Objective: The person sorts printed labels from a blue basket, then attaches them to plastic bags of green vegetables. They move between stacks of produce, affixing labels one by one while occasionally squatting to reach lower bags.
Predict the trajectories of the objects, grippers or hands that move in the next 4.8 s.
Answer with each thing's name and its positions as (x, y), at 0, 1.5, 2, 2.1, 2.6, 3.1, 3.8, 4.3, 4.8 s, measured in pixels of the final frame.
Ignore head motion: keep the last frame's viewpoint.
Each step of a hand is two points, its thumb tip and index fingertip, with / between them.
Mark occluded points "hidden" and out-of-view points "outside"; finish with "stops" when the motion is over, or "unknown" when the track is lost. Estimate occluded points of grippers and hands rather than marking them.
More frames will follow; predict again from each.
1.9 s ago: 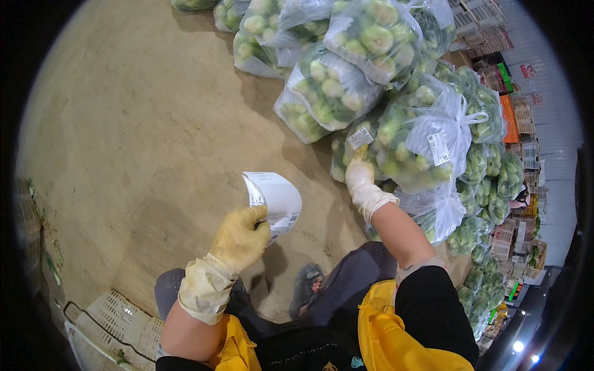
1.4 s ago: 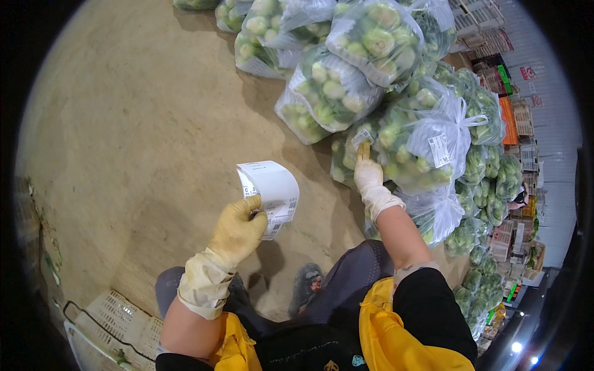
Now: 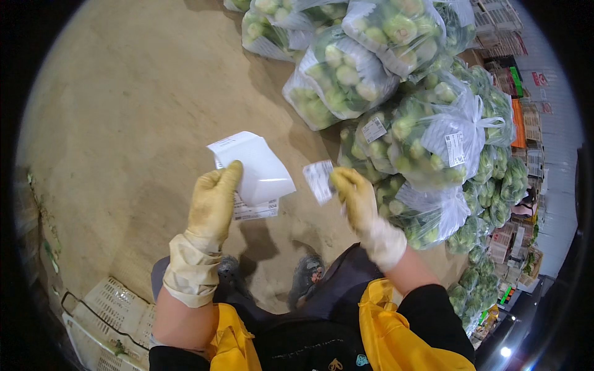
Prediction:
bunch of white printed label strips: (252, 174) (259, 186) (250, 166) (273, 166) (274, 162) (282, 154) (295, 156) (314, 162) (283, 177)
white printed sticker label: (319, 181) (350, 159) (358, 161) stops
scrap of white label backing paper: hidden hidden hidden hidden (336, 197) (348, 185) (334, 188) hidden hidden
left hand: (239, 165)/(250, 182) (248, 182)/(254, 201) (252, 176)/(253, 190) (263, 181)/(264, 193) (267, 184)/(272, 176) (279, 186)/(286, 183) (284, 192)/(293, 189) (296, 191)/(301, 183) (281, 199)/(285, 191)
right hand: (333, 182)/(331, 179) (350, 173)/(345, 165) (279, 197)/(276, 165) (270, 211)/(272, 177) (346, 178)/(352, 176) (344, 166)/(349, 157) (315, 179)/(312, 177) (336, 168)/(325, 169) (305, 199)/(301, 189)

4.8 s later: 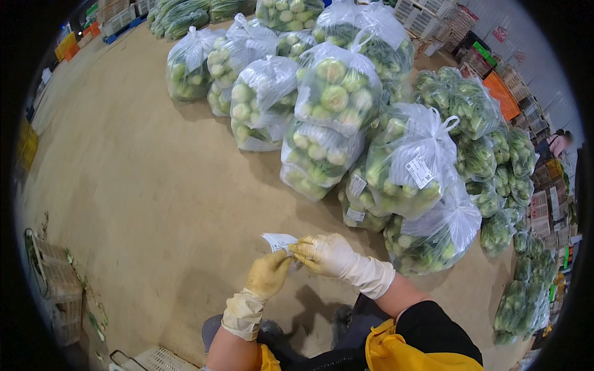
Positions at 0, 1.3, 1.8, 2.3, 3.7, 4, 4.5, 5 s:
bunch of white printed label strips: (282, 246) (273, 245) (260, 242) (265, 226) (249, 232) (255, 222) (242, 222) (261, 223)
scrap of white label backing paper: hidden hidden hidden hidden (313, 211) (314, 217) (317, 230) (301, 225)
left hand: (286, 262)/(289, 256) (268, 250)/(272, 241) (257, 241)/(264, 234) (253, 238)/(261, 243) (241, 237)/(248, 234) (260, 242)/(264, 233) (252, 242)/(252, 229) (262, 245)/(251, 216)
right hand: (300, 257)/(296, 250) (353, 103)/(359, 73) (275, 242)/(264, 228) (282, 255)/(270, 248) (292, 198)/(289, 189) (272, 242)/(268, 224) (313, 222)/(320, 210) (279, 223)/(282, 221)

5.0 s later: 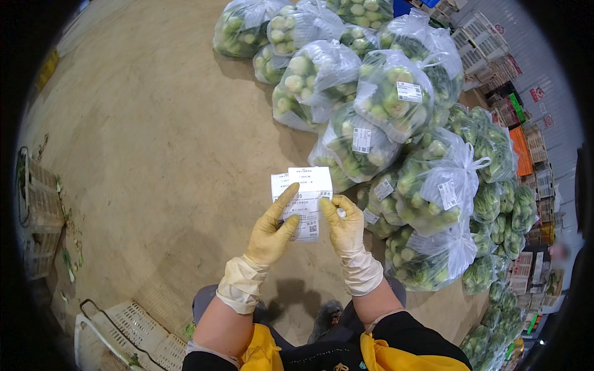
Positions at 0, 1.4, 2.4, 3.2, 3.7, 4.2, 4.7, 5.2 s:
bunch of white printed label strips: (303, 199) (299, 216) (264, 202) (273, 222) (284, 220) (271, 216) (270, 190) (221, 223)
scrap of white label backing paper: (341, 212) hidden (341, 222) (349, 201) (352, 195) (369, 207) (298, 235) hidden
white printed sticker label: hidden hidden (307, 204) (331, 171) stops
left hand: (301, 222)/(296, 190) (289, 211)/(296, 221) (244, 195)/(251, 202) (250, 226)/(261, 232) (263, 220)/(273, 226) (250, 216)/(260, 217) (260, 197)/(266, 195) (208, 219)/(226, 219)
right hand: (321, 205)/(321, 203) (307, 228)/(305, 218) (318, 213)/(322, 209) (333, 183)/(336, 180) (329, 189)/(324, 175) (345, 206)/(344, 199) (289, 226)/(279, 211) (241, 282)/(234, 269)

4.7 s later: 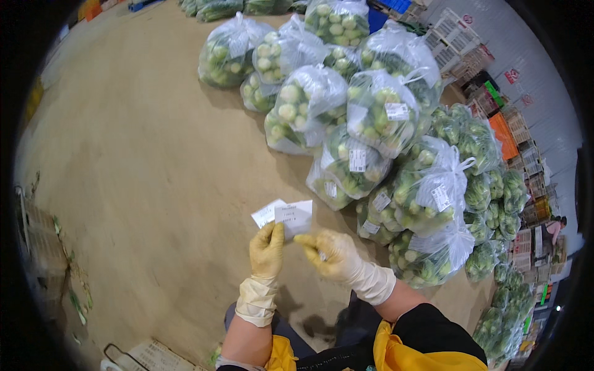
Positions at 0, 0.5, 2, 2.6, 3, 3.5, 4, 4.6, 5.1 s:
bunch of white printed label strips: (288, 219) (242, 254) (247, 250) (214, 238) (185, 180) (294, 123) (306, 126) (302, 101) (309, 113)
scrap of white label backing paper: (322, 256) hidden hidden hidden (247, 221) (317, 187) (328, 160) (347, 116) (346, 111)
left hand: (280, 227)/(284, 224) (229, 253)/(245, 250) (228, 249)/(241, 247) (200, 251)/(210, 243) (172, 180)/(177, 172) (279, 116)/(285, 120) (300, 125)/(306, 131) (302, 110)/(286, 88) (309, 122)/(310, 118)
right hand: (312, 250)/(303, 238) (278, 306)/(269, 295) (265, 288)/(258, 282) (234, 248)/(226, 242) (242, 194)/(238, 191) (312, 167)/(309, 165) (317, 132)/(318, 122) (339, 114)/(335, 105) (327, 105)/(331, 103)

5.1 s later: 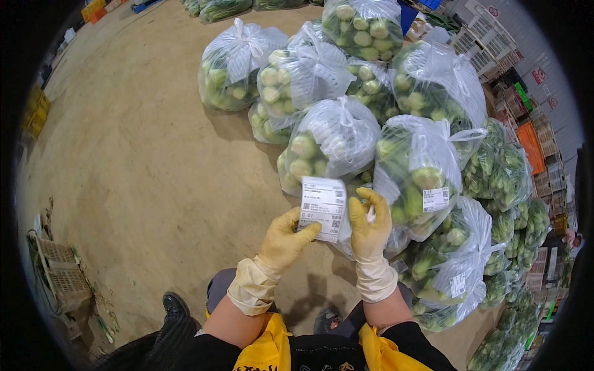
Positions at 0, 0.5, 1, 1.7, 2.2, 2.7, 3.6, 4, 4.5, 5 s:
bunch of white printed label strips: (322, 209) (305, 216) (260, 187) (257, 185) (278, 203) (281, 203) (321, 292) (288, 251) (286, 235) (297, 251)
scrap of white label backing paper: (370, 214) (334, 202) hidden hidden (317, 202) (300, 205) (283, 207) hidden hidden hidden
white printed sticker label: hidden hidden hidden hidden hidden hidden (251, 187) (290, 64) (288, 70) (287, 69)
left hand: (320, 228)/(322, 214) (301, 224)/(305, 217) (259, 197)/(260, 189) (250, 194)/(253, 184) (253, 192)/(268, 197) (260, 205)/(274, 212) (320, 283)/(310, 289) (272, 247)/(275, 268) (263, 244)/(265, 264) (276, 242)/(285, 257)
right hand: (346, 206)/(351, 197) (320, 196)/(319, 196) (322, 168)/(318, 153) (303, 183)/(305, 169) (294, 201)/(296, 191) (289, 219)/(275, 213) (274, 183)/(276, 178) (308, 64)/(311, 63) (296, 78)/(307, 63) (287, 117)/(289, 103)

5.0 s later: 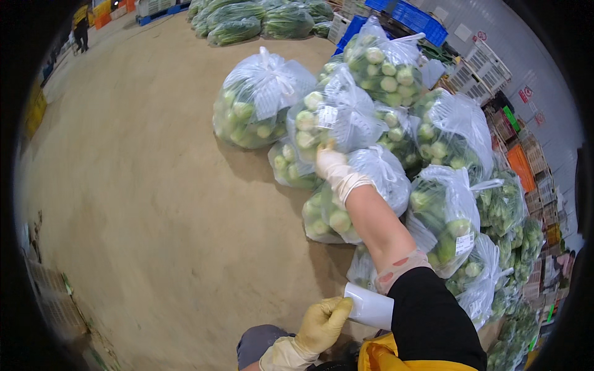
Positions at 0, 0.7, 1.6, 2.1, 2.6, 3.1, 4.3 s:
bunch of white printed label strips: (369, 307) (298, 331) hidden hidden hidden hidden hidden
scrap of white label backing paper: hidden (439, 353) hidden hidden hidden hidden outside
left hand: (350, 302)/(355, 314) (289, 323)/(289, 317) unknown
right hand: (319, 164)/(319, 147) (431, 363)/(419, 353) (530, 232)/(516, 239) (388, 121)/(392, 129) outside outside/(304, 3) outside

